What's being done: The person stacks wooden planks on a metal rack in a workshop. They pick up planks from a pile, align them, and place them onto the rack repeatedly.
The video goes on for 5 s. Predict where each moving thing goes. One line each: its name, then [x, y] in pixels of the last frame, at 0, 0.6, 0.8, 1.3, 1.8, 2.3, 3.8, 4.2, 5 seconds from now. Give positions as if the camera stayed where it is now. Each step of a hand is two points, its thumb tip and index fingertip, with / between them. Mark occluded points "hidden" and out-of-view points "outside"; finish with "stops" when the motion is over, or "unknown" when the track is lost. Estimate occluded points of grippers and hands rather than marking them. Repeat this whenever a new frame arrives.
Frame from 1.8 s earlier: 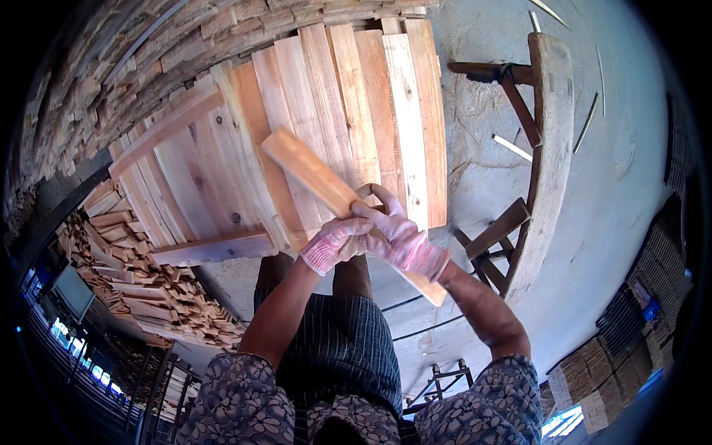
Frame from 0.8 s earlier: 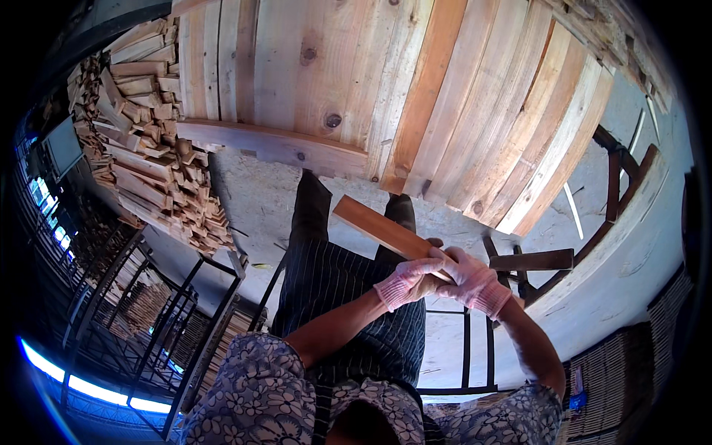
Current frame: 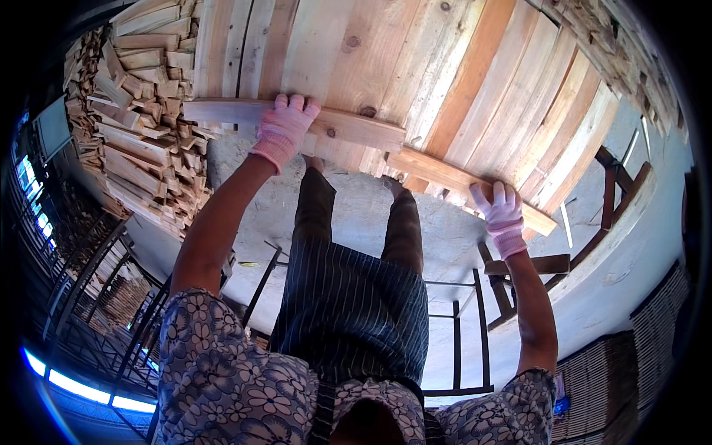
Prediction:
pale wooden slats: hidden hidden hidden hidden [165, 170] [197, 134] [526, 49] [535, 43] [543, 51]
bunch of thin wooden slats: hidden hidden hidden [117, 146] [167, 190] [180, 163] [439, 218] [462, 188] [456, 183]
long brown plank: hidden hidden hidden hidden [145, 171] [159, 136] [262, 34] stops
left hand: [301, 123]/[308, 104] [243, 121]/[224, 109] [174, 134]/[166, 148] [148, 145]/[142, 158] [174, 206]/[177, 199] [196, 177]/[201, 160] [431, 233]/[438, 203] [445, 170]/[455, 161] [464, 192]/[480, 177]
right hand: [489, 201]/[475, 183] [474, 207]/[467, 184] [379, 210]/[370, 195] [239, 172]/[240, 158] [165, 186]/[181, 158] [237, 212]/[242, 152] [536, 57]/[509, 30] [536, 77]/[518, 46] [497, 211]/[487, 189]

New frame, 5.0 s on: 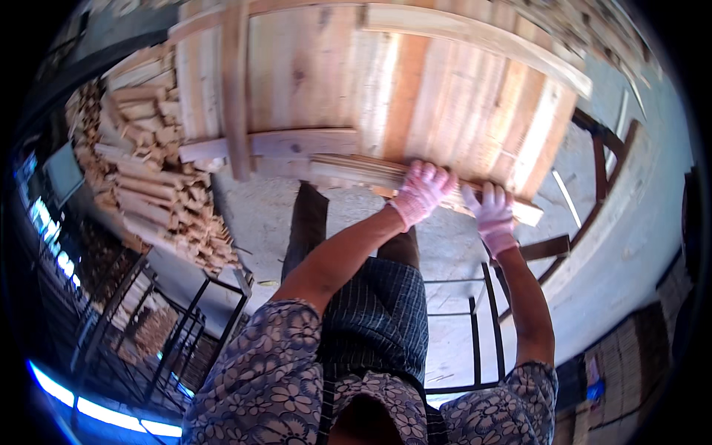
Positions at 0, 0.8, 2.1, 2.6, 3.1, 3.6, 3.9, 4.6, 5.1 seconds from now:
long brown plank: [235, 78] [235, 78] [237, 63] [180, 83] [176, 98] stops
bundle of wide pale planks: hidden hidden hidden hidden [122, 139] [125, 137] [127, 133] [124, 153] [132, 186]
left hand: [437, 191]/[451, 174] [206, 174]/[195, 173] [262, 108]/[252, 78] [203, 107]/[193, 86] [157, 135]/[144, 130] [145, 134]/[147, 144] [139, 132]/[145, 144] [141, 159]/[151, 162] [135, 221]/[159, 210]
right hand: [478, 205]/[464, 184] [322, 148]/[298, 131] [299, 160]/[279, 131] [255, 142]/[242, 121] [154, 122]/[149, 108] [137, 121]/[138, 98] [151, 120]/[164, 96] [141, 155]/[155, 137] [154, 202]/[169, 197]

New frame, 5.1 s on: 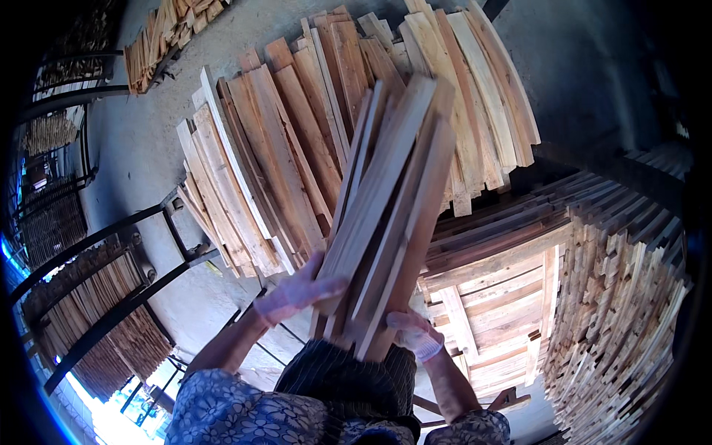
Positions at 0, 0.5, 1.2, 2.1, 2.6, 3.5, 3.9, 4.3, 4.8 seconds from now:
long brown plank: [501, 259] [501, 259] [501, 259] [501, 259] [501, 259] [501, 259] [506, 243] [502, 239] [506, 253]
bundle of wide pale planks: [384, 217] [426, 263] [505, 329] [499, 338] [508, 335] [507, 325] [507, 309] [504, 291] [485, 282]
left hand: [351, 276]/[335, 244] [373, 342]/[363, 289] [474, 320]/[477, 293] [491, 320]/[511, 298] [487, 295]/[510, 278] [509, 313]/[512, 286] [508, 239]/[500, 213] [505, 240]/[495, 218] [505, 254]/[496, 223]
right hand: [400, 293]/[385, 274] [417, 318]/[408, 291] [486, 337]/[500, 337] [484, 369]/[495, 377] [488, 338]/[507, 345] [509, 326]/[518, 323] [513, 310]/[527, 315] [507, 288]/[524, 299] [522, 266]/[542, 256]

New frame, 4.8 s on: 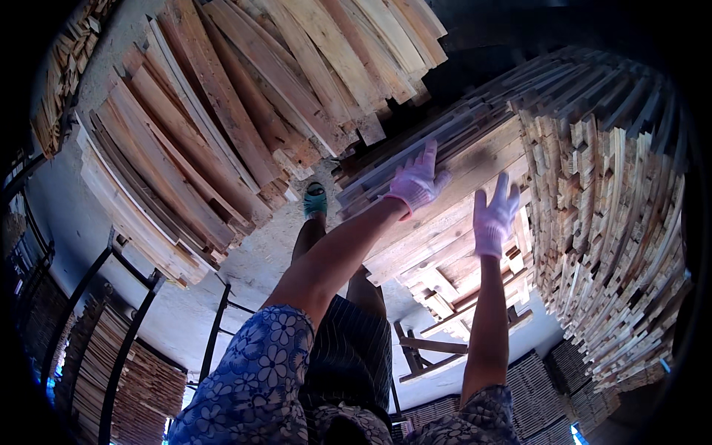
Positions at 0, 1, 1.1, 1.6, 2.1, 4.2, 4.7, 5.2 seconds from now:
bundle of yellowish planks: hidden [335, 65] [343, 61] [295, 63] [305, 59] [474, 324] [477, 299] [484, 273]
left hand: [450, 179]/[430, 145] [378, 54]/[316, 36] [374, 55]/[313, 36] [312, 58]/[262, 65] [318, 65]/[288, 80] [441, 346]/[450, 310] [419, 312]/[434, 285] [436, 274]/[451, 255]
right hand: [476, 189]/[499, 173] [415, 75]/[434, 90] [406, 85]/[421, 96] [364, 103]/[371, 103] [360, 84]/[357, 84] [474, 337]/[465, 323] [459, 330]/[461, 328] [463, 269]/[475, 262]

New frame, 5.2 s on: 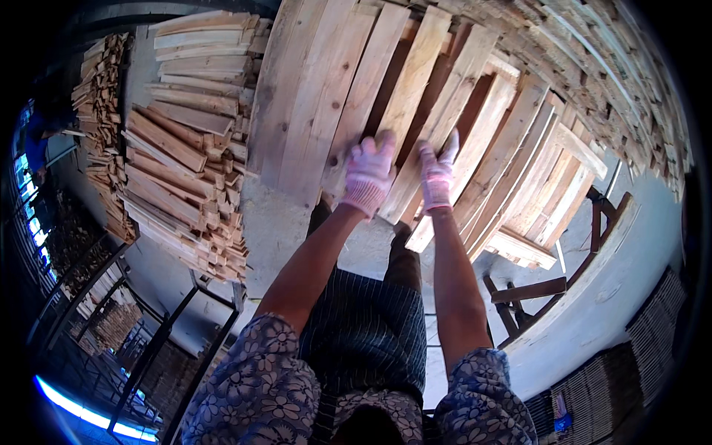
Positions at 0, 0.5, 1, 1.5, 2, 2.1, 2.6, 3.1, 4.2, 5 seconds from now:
bundle of yellowish planks: [462, 133] [458, 147] [484, 174] [485, 170] [496, 187] [476, 165] [436, 132] [433, 163] [426, 127] [420, 116]
left hand: [386, 169]/[381, 137] [256, 103]/[244, 105] [437, 153]/[417, 118] [486, 169]/[474, 137] [425, 140]/[428, 111] [424, 142]/[423, 111] [267, 80]/[258, 76] [251, 73]/[252, 75] [275, 74]/[259, 75] [192, 134]/[170, 150]
right hand: [421, 144]/[448, 130] [381, 112]/[422, 95] [496, 188]/[522, 193] [487, 189]/[503, 195] [492, 196]/[518, 190] [472, 169]/[499, 162] [440, 141]/[463, 127] [501, 175]/[526, 166] [471, 124]/[496, 112] [219, 132]/[219, 105]

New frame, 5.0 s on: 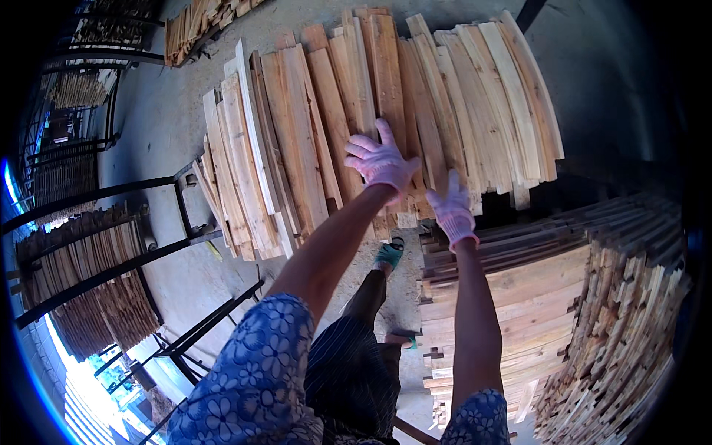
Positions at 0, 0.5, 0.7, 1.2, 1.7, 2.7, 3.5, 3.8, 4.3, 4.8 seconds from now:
bundle of reddish planks: [389, 106] [378, 105] [375, 110] [377, 111] [381, 199] [495, 409] [489, 406] [499, 399] [498, 403] [495, 406]
light tan plank: hidden hidden hidden hidden hidden hidden [509, 337] [488, 316] [504, 334] [502, 329]
left hand: [411, 160]/[367, 123] [397, 166]/[357, 127] [397, 150]/[350, 124] [387, 158]/[358, 135] [348, 262]/[318, 217] [448, 420]/[470, 396] [443, 372]/[455, 361] [445, 341]/[458, 328] [472, 352]/[493, 337] [487, 338]/[509, 325]
right hand: [427, 197]/[452, 176] [415, 181]/[441, 163] [393, 158]/[420, 152] [393, 170]/[404, 161] [369, 244]/[368, 233] [463, 422]/[468, 414] [476, 394]/[494, 401] [486, 389]/[504, 394] [504, 372]/[514, 373] [497, 386]/[509, 380]

